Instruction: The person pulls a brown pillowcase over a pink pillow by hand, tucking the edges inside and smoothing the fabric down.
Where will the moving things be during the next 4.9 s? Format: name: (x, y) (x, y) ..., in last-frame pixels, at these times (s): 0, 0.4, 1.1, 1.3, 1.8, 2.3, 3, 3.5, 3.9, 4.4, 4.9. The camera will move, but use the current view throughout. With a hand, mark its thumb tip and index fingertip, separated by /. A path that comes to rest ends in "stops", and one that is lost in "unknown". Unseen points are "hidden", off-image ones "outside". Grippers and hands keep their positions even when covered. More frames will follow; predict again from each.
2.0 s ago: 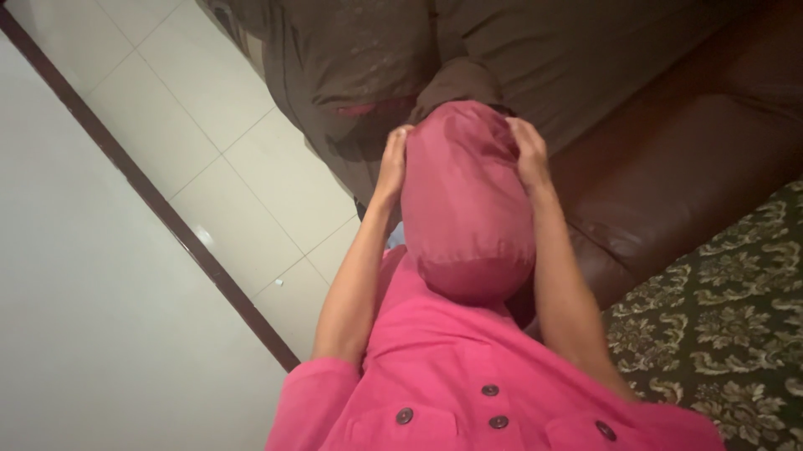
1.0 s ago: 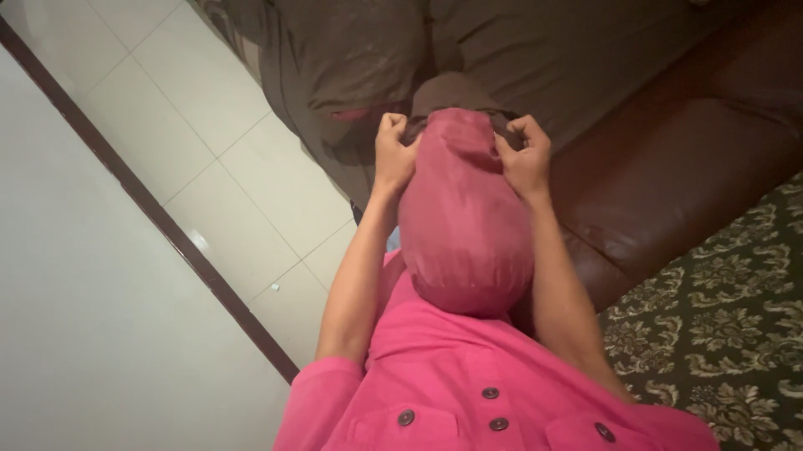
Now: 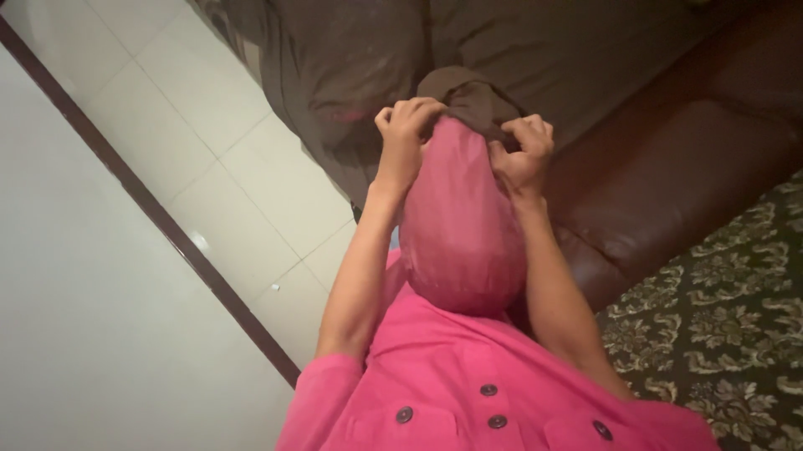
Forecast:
pink bolster pillow: (460, 218) (463, 219) (456, 229) (454, 246) (445, 261) (454, 249) (453, 249) (452, 235) (457, 236) (459, 245) (452, 242)
brown bolster pillowcase: (467, 98) (459, 105) (437, 122) (441, 135) (443, 147) (439, 140) (438, 149) (437, 135) (447, 140) (462, 139) (450, 130)
left hand: (441, 128)/(442, 111) (422, 126)/(427, 121) (398, 166)/(390, 153) (403, 192)/(400, 172) (411, 220)/(404, 193) (406, 206)/(407, 186) (402, 208)/(401, 182) (398, 183)/(400, 156) (412, 181)/(416, 159) (423, 175)/(428, 155) (409, 190)/(411, 175)
right hand: (496, 140)/(505, 130) (494, 143)/(506, 138) (476, 172)/(479, 159) (490, 195)/(495, 186) (489, 231)/(496, 221) (485, 215)/(493, 203) (486, 209)/(495, 192) (482, 185)/(490, 163) (490, 178)/(496, 180) (503, 191)/(507, 190) (477, 200)/(484, 193)

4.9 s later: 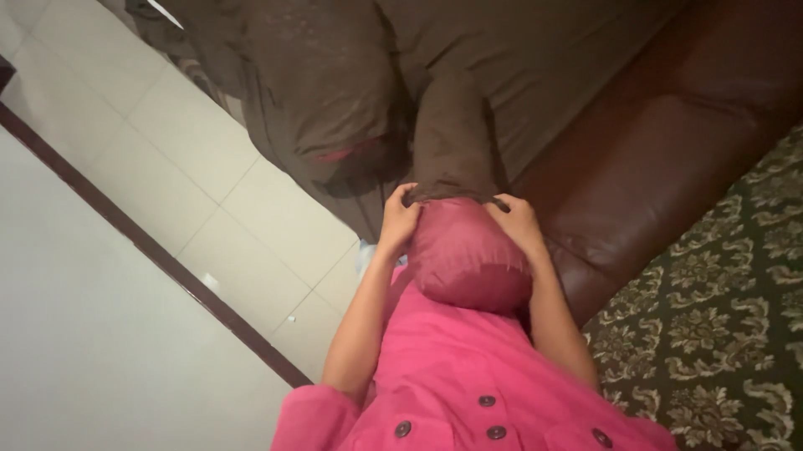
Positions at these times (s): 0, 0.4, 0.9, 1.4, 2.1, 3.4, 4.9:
pink bolster pillow: (468, 248) (471, 245) (461, 240) (470, 233) (463, 218) (474, 236) (538, 224)
brown bolster pillowcase: (454, 140) (453, 144) (462, 139) (459, 138) (474, 124) (456, 140) (501, 128)
left hand: (420, 201)/(421, 187) (421, 189)/(430, 171) (442, 172)/(451, 157) (414, 165)/(412, 152) (430, 142)/(434, 142) (467, 182)/(468, 178) (494, 187)/(490, 182)
right hand: (488, 205)/(493, 197) (495, 199)/(502, 187) (493, 188)/(502, 163) (522, 175)/(513, 165) (504, 172)/(507, 165) (490, 171)/(497, 183) (510, 169)/(527, 172)

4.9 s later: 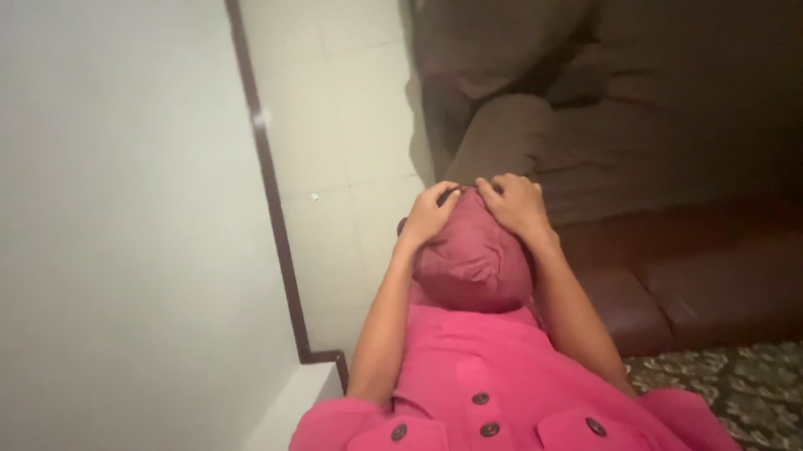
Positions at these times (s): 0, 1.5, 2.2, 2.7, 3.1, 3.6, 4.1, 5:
pink bolster pillow: (472, 248) (477, 189) (470, 187) (472, 185) (472, 187) (470, 192) (443, 178) (468, 190)
brown bolster pillowcase: (499, 143) (410, 62) (415, 95) (406, 97) (407, 96) (408, 92) (383, 59) (449, 35)
left hand: (457, 192)/(458, 185) (432, 161)/(423, 149) (427, 158)/(415, 147) (433, 153)/(419, 144) (436, 151)/(425, 142) (417, 154)/(407, 145) (397, 105)/(388, 97) (435, 136)/(437, 110)
right hand: (481, 186)/(495, 197) (455, 122)/(471, 122) (467, 118)/(477, 111) (473, 117)/(482, 111) (476, 115)/(478, 101) (439, 136)/(459, 115) (441, 103)/(466, 105) (502, 126)/(507, 116)

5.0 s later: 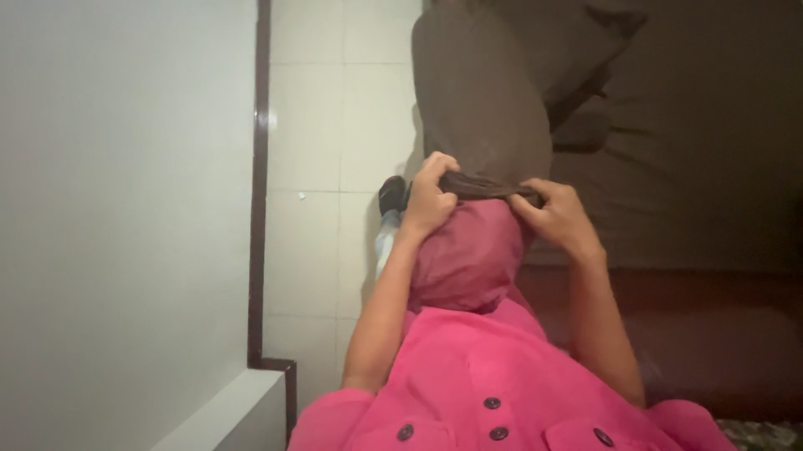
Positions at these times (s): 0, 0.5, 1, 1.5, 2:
pink bolster pillow: (467, 251) (474, 245) (473, 244) (472, 234) (477, 218)
brown bolster pillowcase: (482, 103) (500, 110) (504, 103) (493, 95) (497, 85)
left hand: (447, 192)/(455, 170) (465, 187)/(453, 154) (500, 171)/(498, 153) (481, 161)/(481, 148) (488, 136)/(484, 123)
right hand: (512, 199)/(517, 188) (520, 187)/(529, 191) (511, 159)/(520, 152) (518, 181)/(523, 167) (529, 143)/(529, 136)

